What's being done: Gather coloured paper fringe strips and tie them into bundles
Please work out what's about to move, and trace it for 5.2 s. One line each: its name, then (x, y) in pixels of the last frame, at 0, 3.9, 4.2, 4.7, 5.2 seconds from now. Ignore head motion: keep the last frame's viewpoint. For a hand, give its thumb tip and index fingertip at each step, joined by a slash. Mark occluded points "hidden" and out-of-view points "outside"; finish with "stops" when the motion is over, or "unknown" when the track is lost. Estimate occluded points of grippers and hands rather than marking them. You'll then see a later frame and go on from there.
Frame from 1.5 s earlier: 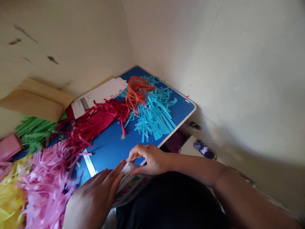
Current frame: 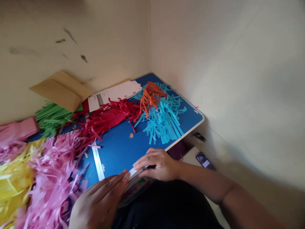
white folded printed paper stack: (133, 184) hidden (132, 194) (126, 190) (125, 191)
brown paper envelope: (62, 90) (126, 177) (130, 177) (124, 172) (123, 171)
right hand: (136, 177)/(134, 169) (130, 166)/(135, 163) (127, 189)/(129, 181) (124, 176)/(119, 173) (121, 177)/(117, 173)

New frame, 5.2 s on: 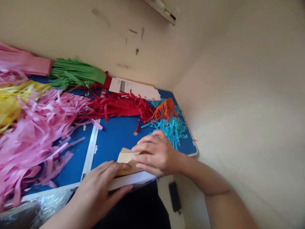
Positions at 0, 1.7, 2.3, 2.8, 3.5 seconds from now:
white folded printed paper stack: (133, 181) (167, 180) (156, 147) (157, 142) (152, 144)
brown paper envelope: (130, 162) (141, 109) stops
left hand: (132, 185)/(130, 170) (118, 202)/(142, 176) (133, 156)/(165, 151) (132, 153)/(174, 160) (137, 160)/(145, 139)
right hand: (137, 166)/(133, 161) (170, 196)/(222, 144) (166, 157)/(156, 147) (158, 144)/(150, 144) (154, 150)/(149, 146)

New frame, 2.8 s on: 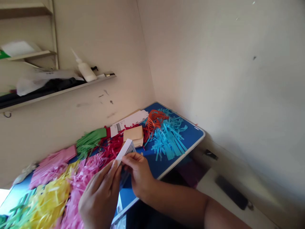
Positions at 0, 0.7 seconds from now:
left hand: (115, 172)/(123, 163) (113, 175)/(117, 160)

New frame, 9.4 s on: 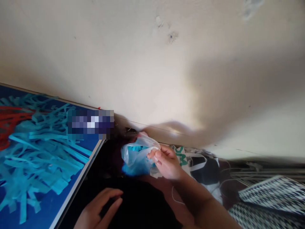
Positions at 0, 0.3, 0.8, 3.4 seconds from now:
clear plastic bag of paper fringe: (139, 156) (153, 160) (153, 152) (156, 152)
left hand: (122, 196)/(123, 191) (140, 189)/(142, 189) (156, 171)/(159, 158) (158, 160)/(156, 154)
right hand: (158, 151)/(149, 155) (167, 151)/(161, 146) (165, 161)/(162, 157) (172, 144)/(173, 143)

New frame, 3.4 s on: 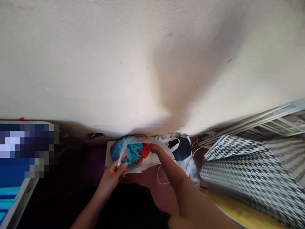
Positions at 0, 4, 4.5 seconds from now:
clear plastic bag of paper fringe: (130, 152) (116, 165) (105, 176)
folded orange paper fringe bundle: (145, 151) (138, 156) (130, 158)
left hand: (128, 162)/(128, 154) (109, 161)/(111, 152) (86, 165)/(90, 153)
right hand: (147, 138)/(148, 137) (146, 154)/(144, 154) (145, 148)/(142, 147)

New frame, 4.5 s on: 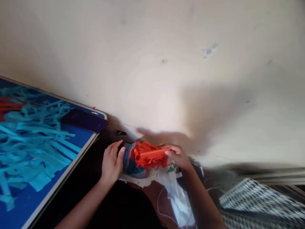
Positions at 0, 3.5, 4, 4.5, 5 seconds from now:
clear plastic bag of paper fringe: (131, 162) hidden (135, 162) (92, 210) (92, 210)

